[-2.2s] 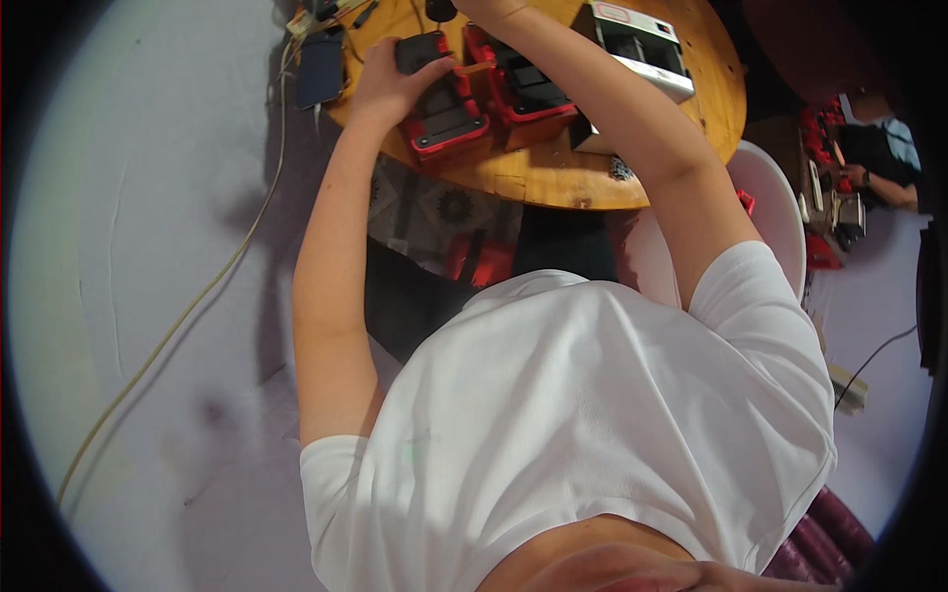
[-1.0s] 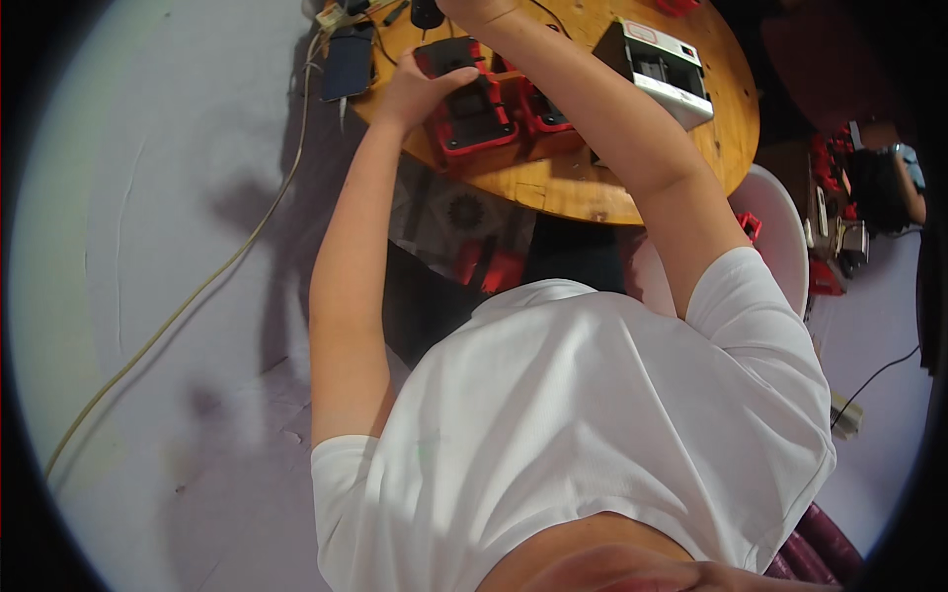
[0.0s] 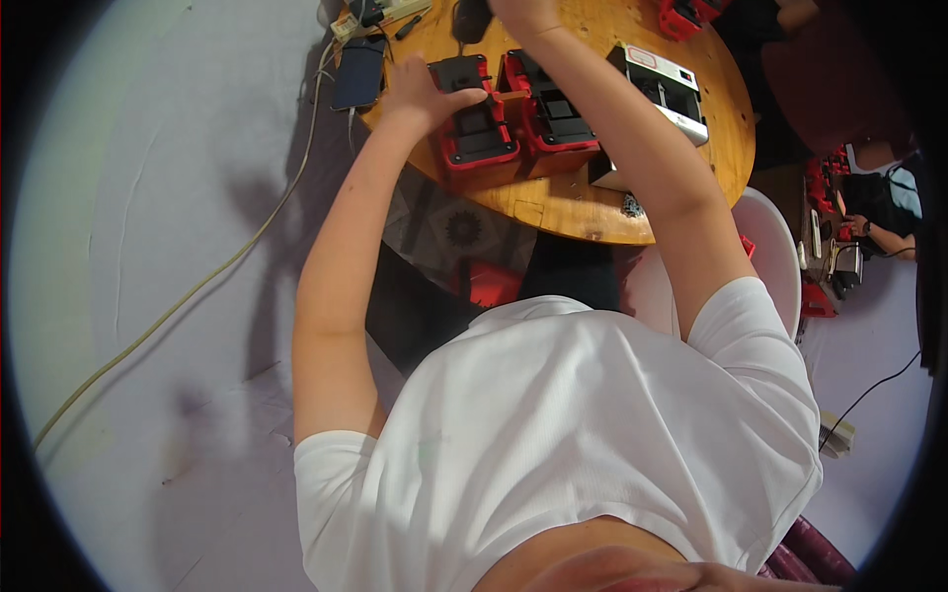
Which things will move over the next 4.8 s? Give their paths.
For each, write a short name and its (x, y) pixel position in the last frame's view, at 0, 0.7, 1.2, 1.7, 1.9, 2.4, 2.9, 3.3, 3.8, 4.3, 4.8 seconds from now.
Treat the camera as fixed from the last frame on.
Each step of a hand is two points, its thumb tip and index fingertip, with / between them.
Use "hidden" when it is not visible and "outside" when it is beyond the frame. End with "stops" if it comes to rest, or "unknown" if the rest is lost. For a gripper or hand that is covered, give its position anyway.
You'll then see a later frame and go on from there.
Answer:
black electric screwdriver: (472, 18) (745, 85) (600, 134) (591, 118) (594, 123) (599, 137) (747, 68) (702, 108) (692, 143) (687, 137) (687, 137)
red and black toy car body: (470, 114) (470, 114) (470, 81) outside (765, 143) hidden hidden hidden hidden hidden hidden
red and black toy car body: (551, 104) (552, 74) (497, 180) (807, 162) (818, 246) hidden hidden hidden hidden hidden hidden
red and black toy car body: hidden hidden (677, 17) (677, 17) (677, 17) (677, 17) (677, 17) (677, 17) (677, 17) (677, 17) (655, 28)
left hand: (481, 96)/(427, 52) (551, 43)/(494, 24) (532, 128)/(494, 130) outside (848, 165)/(838, 146) (620, 6)/outside outside (534, 20)/(536, 18) (494, 71)/(493, 76) outside outside
right hand: outside (749, 4)/(729, 2) (553, 110)/(563, 101) (541, 89)/(555, 84) (528, 93)/(532, 86) (550, 97)/(562, 86) (684, 46)/(706, 16) (671, 83)/(675, 91) (653, 122)/(656, 125) (682, 31)/(705, 27) (645, 29)/(662, 37)

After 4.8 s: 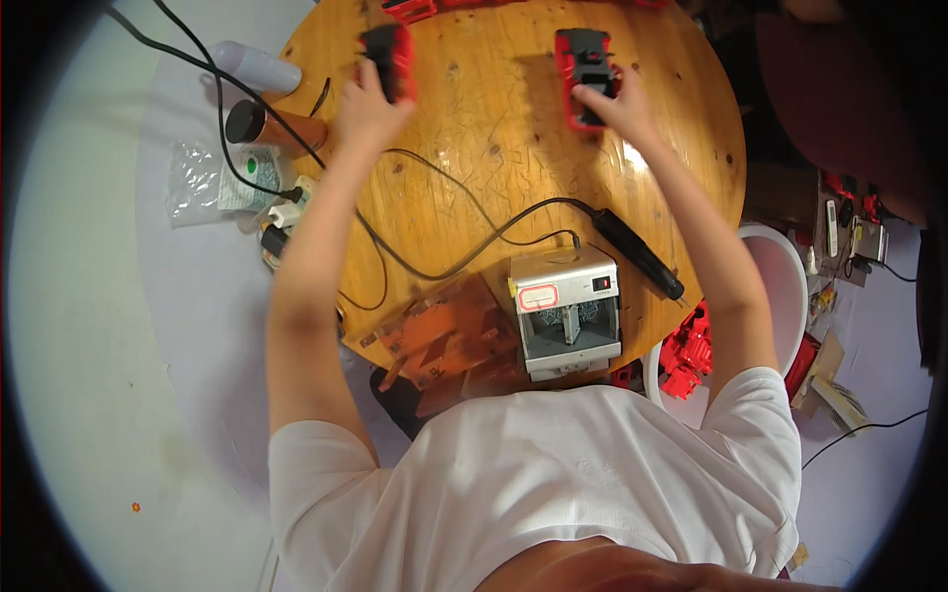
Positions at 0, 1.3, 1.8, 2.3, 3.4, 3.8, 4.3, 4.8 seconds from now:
red and black toy car body: (388, 62) (448, 161) (448, 161) (448, 161) (460, 165) (461, 175) stops
red and black toy car body: (587, 78) (514, 158) (514, 158) (514, 158) (524, 155) (518, 163) stops
red and black toy car body: hidden outside (395, 56) (348, 129) (400, 169) (401, 186) stops
red and black toy car body: hidden outside (445, 41) (444, 56) (444, 56) (444, 56) (394, 82) (393, 82)
red and black toy car body: hidden outside (506, 30) (503, 47) (503, 47) (503, 47) (449, 72) (452, 68)
red and black toy car body: hidden outside (562, 22) (561, 37) (561, 37) (561, 37) (508, 54) (507, 49)
red and black toy car body: hidden outside (614, 22) (617, 40) (617, 40) (617, 40) (570, 51) (566, 49)
red and black toy car body: hidden outside (657, 33) (690, 103) (587, 152) stops
left hand: (409, 102)/(365, 57) outside (418, 81)/(372, 44) (370, 126)/(322, 112) (417, 191)/(374, 144) (420, 56)/(389, 44) (366, 87)/(353, 79) (370, 137)/(376, 120)
right hand: (573, 90)/(603, 70) outside (644, 38)/(660, 22) (676, 105)/(700, 101) (588, 155)/(595, 136) (610, 32)/(638, 23) (554, 26)/(592, 8) outside

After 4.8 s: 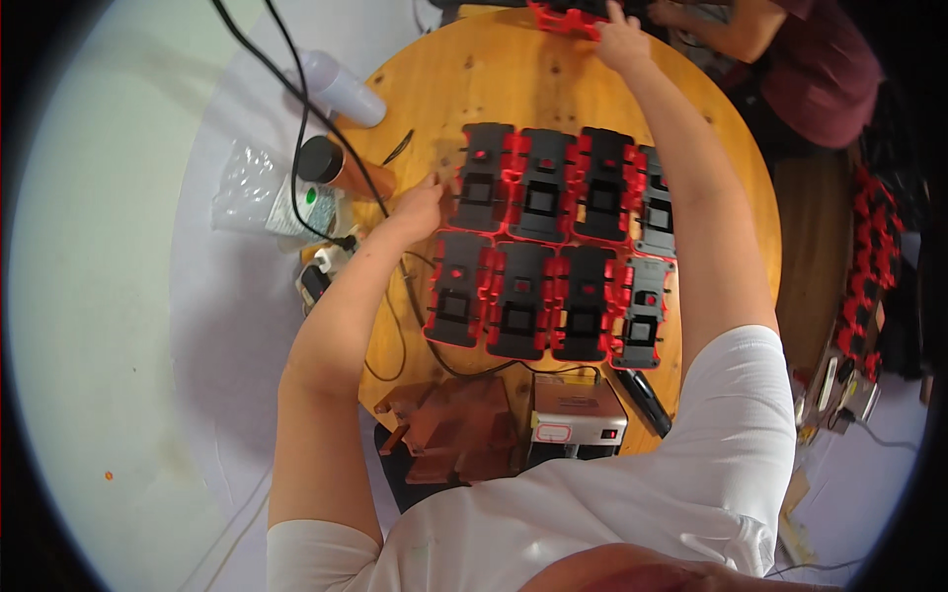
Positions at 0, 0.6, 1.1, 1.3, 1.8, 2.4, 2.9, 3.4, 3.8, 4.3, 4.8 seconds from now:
black electric screwdriver: (643, 398) (643, 398) (643, 398) (643, 398) (643, 398) (643, 398) (661, 371) (688, 406) (560, 487) outside outside
red and black toy car body: (570, 16) (568, 32) (568, 110) (453, 376) (358, 515) (409, 442) (408, 455) (411, 462) (410, 454) (410, 480) (413, 503)
left hand: (435, 205)/(445, 188) (443, 222)/(445, 185) (431, 94)/(442, 99) (396, 209)/(445, 183) (342, 462)/(346, 427) (402, 389)/(372, 346) (388, 407)/(383, 373) (393, 403)/(384, 366) (410, 387)/(383, 344) (433, 401)/(375, 345) (440, 406)/(414, 377)
right hand: (603, 35)/(606, 22) (608, 50)/(609, 44) (674, 101)/(661, 77) (596, 244)/(590, 217) (457, 560)/(446, 576) (671, 463)/(688, 457) (650, 365)/(668, 345) (678, 390)/(695, 372) (574, 465)/(600, 449) outside (518, 587)/(521, 559)

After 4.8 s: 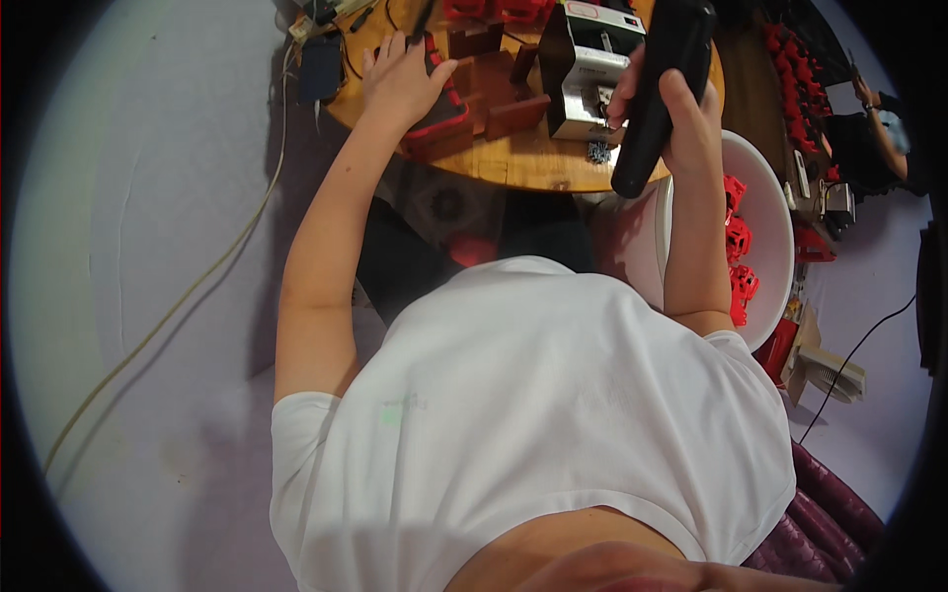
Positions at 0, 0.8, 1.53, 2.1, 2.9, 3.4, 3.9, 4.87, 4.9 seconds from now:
black electric screwdriver: (662, 92) (788, 92) (701, 90) (663, 94) (665, 84) (646, 88) (646, 91) hidden hidden
red and black toy car body: (468, 7) outside (503, 53) (511, 65) stops
red and black toy car body: (431, 98) (451, 78) stops
left hand: (447, 64)/(421, 35) outside (518, 95)/(515, 55) (435, 58)/(415, 30) (513, 59)/(513, 23) (462, 45)/(447, 20) (474, 60)/(447, 21) (486, 65)/(446, 25) (487, 67)/(451, 25)
right hand: (657, 68)/(627, 55) (871, 138)/(801, 42) (784, 48)/(711, 22) (703, 38)/(684, 18) (700, 45)/(703, 35) (676, 51)/(689, 39) (672, 55)/(681, 38) outside outside

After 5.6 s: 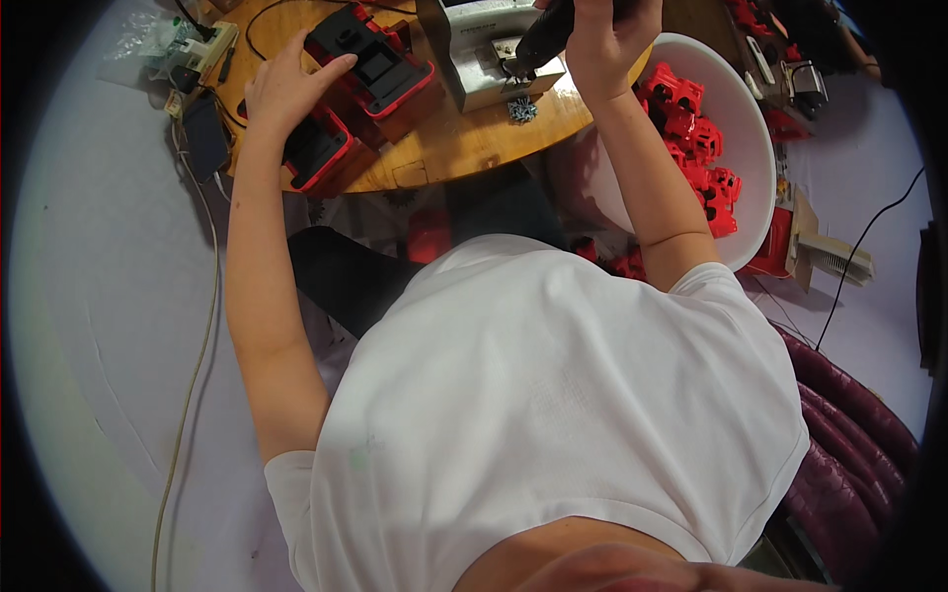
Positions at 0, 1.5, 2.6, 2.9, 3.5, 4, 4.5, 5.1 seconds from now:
black electric screwdriver: (560, 25) (454, 37) (448, 37) (542, 38) (527, 48) (354, 84) (343, 94) (513, 38)
left hand: (354, 61)/(303, 35) (426, 65)/(372, 18) (309, 60)/(278, 49) (309, 65)/(280, 52) (302, 69)/(275, 56) (310, 59)/(277, 57) (307, 60)/(278, 59) (310, 62)/(279, 49)
right hand: outside outside outside outside outside outside (305, 12)/outside outside

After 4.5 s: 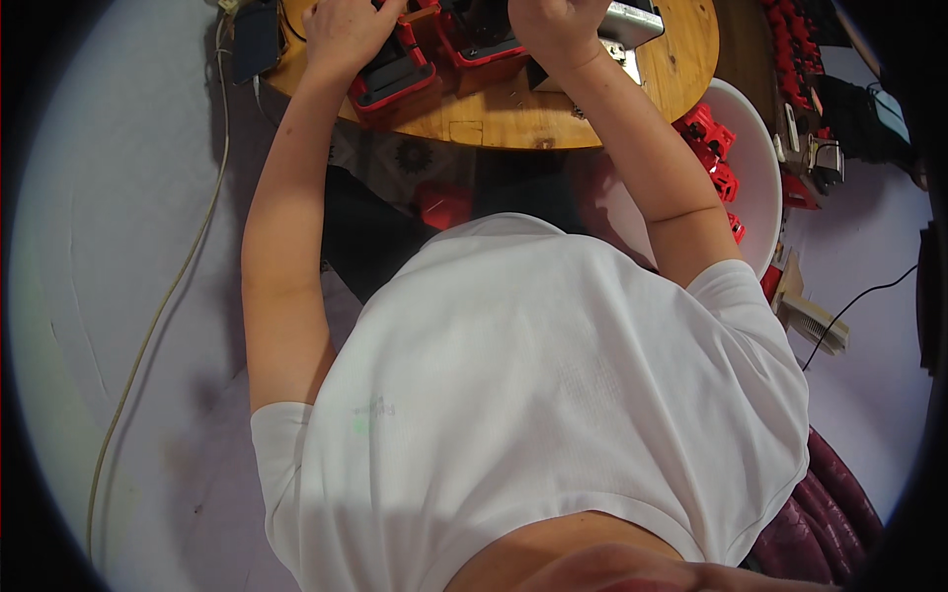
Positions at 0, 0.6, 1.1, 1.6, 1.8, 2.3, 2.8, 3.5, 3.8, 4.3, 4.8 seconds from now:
black electric screwdriver: (486, 18) (636, 40) (642, 52) (667, 52) (648, 50) (666, 49) (667, 51) (669, 55) (659, 52) (652, 53) (632, 49)
left hand: outside outside outside outside outside (545, 96)/(559, 66) (550, 97)/(563, 66) outside stops
right hand: outside outside (685, 6)/outside (697, 27)/(719, 2) (683, 10)/outside (676, 12)/(716, 3) unknown

